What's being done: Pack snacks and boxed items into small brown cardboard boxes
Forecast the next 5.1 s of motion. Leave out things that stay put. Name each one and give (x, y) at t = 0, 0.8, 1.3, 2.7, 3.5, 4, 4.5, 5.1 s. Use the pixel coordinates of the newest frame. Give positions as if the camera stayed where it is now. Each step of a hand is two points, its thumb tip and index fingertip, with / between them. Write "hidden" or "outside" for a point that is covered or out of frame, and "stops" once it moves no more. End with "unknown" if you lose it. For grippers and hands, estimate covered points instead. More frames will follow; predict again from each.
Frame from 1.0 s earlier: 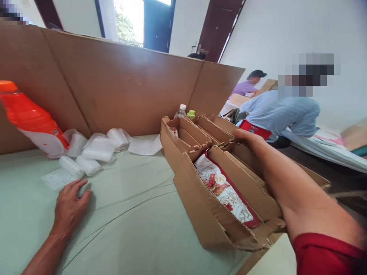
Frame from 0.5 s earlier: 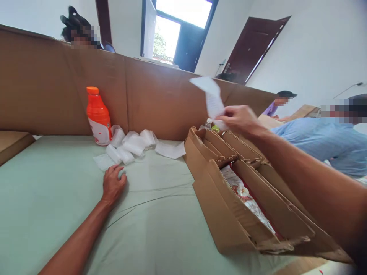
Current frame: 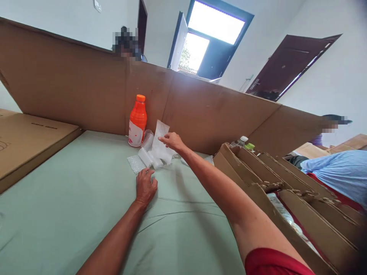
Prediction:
bubble wrap sheet: (208, 160) (206, 154) (152, 141) stops
left hand: (151, 179)/(154, 172) (151, 178)/(154, 172) (151, 178)/(155, 172) (149, 177)/(145, 164) (152, 203)/(151, 190) (162, 247)/(163, 222) outside/(159, 270) outside/(198, 246)
right hand: (162, 139)/(164, 142) (198, 158)/(197, 157) (164, 147)/(157, 141) (157, 173)/(154, 168) (160, 173)/(154, 170) (158, 192)/(157, 181) (170, 271)/(169, 240) outside

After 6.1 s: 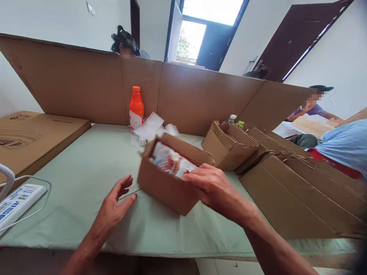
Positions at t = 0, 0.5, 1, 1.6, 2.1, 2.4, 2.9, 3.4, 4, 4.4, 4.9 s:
small cardboard box with white and blue snack bags: (172, 174) (146, 178) (135, 164) (119, 153) (120, 151) (120, 151) (123, 149) stops
bubble wrap sheet: (149, 126) (149, 126) (149, 126) (149, 126) (166, 138) (171, 169) (171, 170) (168, 190) (166, 189) (165, 188) (165, 205)
left hand: (135, 192)/(132, 178) (118, 204)/(114, 194) (115, 184)/(111, 181) (113, 172)/(104, 168) (112, 172)/(105, 168) (111, 173)/(103, 169) (133, 201)/(132, 187) (163, 207)/(163, 191) (161, 197)/(160, 184) (158, 211)/(164, 193) (155, 206)/(157, 194)
right hand: (188, 179)/(182, 185) (184, 203)/(178, 183) (160, 184)/(161, 176) (159, 141)/(153, 141) (174, 146)/(173, 144) (186, 184)/(184, 185) (179, 189)/(170, 186) (180, 204)/(176, 207) (179, 214)/(170, 204) (174, 204)/(166, 199) (174, 202)/(171, 198)

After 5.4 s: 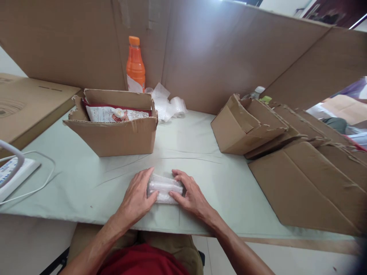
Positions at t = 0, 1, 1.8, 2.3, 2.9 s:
small cardboard box with white and blue snack bags: (116, 125) (116, 125) (116, 125) (116, 125) (126, 123)
bubble wrap sheet: (165, 189) (154, 185) (110, 120) (97, 115) (120, 118)
left hand: (154, 189)/(154, 169) (129, 173)/(130, 154) (93, 142)/(102, 137) (84, 136)/(72, 116) (109, 143)/(100, 132)
right hand: (172, 192)/(173, 183) (170, 183)/(173, 184) (132, 122)/(132, 124) (131, 112)/(127, 111) (153, 138)/(154, 132)

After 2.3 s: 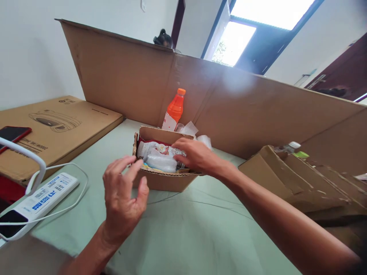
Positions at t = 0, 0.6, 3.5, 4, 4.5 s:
small cardboard box with white and blue snack bags: (165, 162) (168, 162) hidden (103, 105) (103, 105)
left hand: (141, 177)/(144, 161) (149, 180)/(140, 165) unknown
right hand: (178, 154)/(173, 152) (190, 181)/(189, 173) (166, 173)/(164, 164) (153, 186)/(154, 173) (163, 274)/(165, 240)

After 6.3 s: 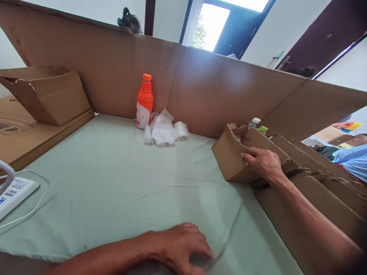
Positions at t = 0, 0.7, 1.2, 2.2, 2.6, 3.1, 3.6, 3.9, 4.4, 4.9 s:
small cardboard box with red snack bags: (249, 155) (191, 193) (180, 175) (131, 149) (131, 147) (133, 147) (135, 149) (136, 150) (137, 143) (135, 142)
bubble wrap strip: (163, 128) (163, 128) (163, 128) (163, 128) (163, 128) (167, 120) (185, 168) (187, 184) stops
left hand: (205, 272)/(214, 263) (146, 216)/(144, 186) (149, 193)/(149, 176) (121, 166)/(112, 166) (122, 166)/(113, 165) (122, 166)/(113, 165) (120, 165)/(114, 162) (114, 167)/(110, 165) (121, 166)/(112, 158) (120, 165)/(111, 158)
right hand: (239, 150)/(242, 158) (263, 213)/(247, 199) (207, 189)/(195, 178) (163, 136)/(161, 135) (162, 137)/(161, 136) (165, 129)/(162, 132) (189, 187)/(183, 181) (186, 179)/(181, 172) (167, 168)/(162, 153) (169, 141)/(171, 138)

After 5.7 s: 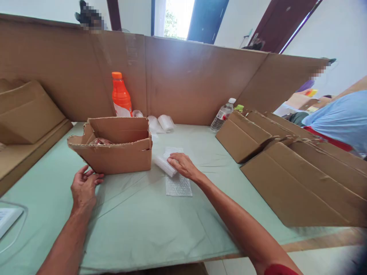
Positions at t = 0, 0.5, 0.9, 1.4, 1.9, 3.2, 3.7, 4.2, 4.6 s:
bubble wrap strip: (178, 176) (178, 176) (176, 176) (179, 179) (186, 167) stops
curled bubble wrap strip: (165, 164) (158, 177) (158, 177) (163, 181) (170, 210) (163, 204) (162, 213) (162, 220) (160, 210)
left hand: (100, 173)/(89, 166) (93, 174)/(81, 167) (135, 187)/(141, 178) (148, 192)/(153, 191) (161, 251)/(169, 262) (153, 221)/(157, 204) (151, 228)/(156, 212) (149, 230)/(155, 209) (150, 215)/(146, 198)
right hand: (168, 159)/(167, 161) (179, 182)/(176, 181) (184, 182)/(182, 176) (185, 180)/(183, 181) (191, 186)/(186, 181) (179, 236)/(174, 224) (176, 231)/(171, 221) (170, 227)/(164, 218) (169, 224)/(163, 213)

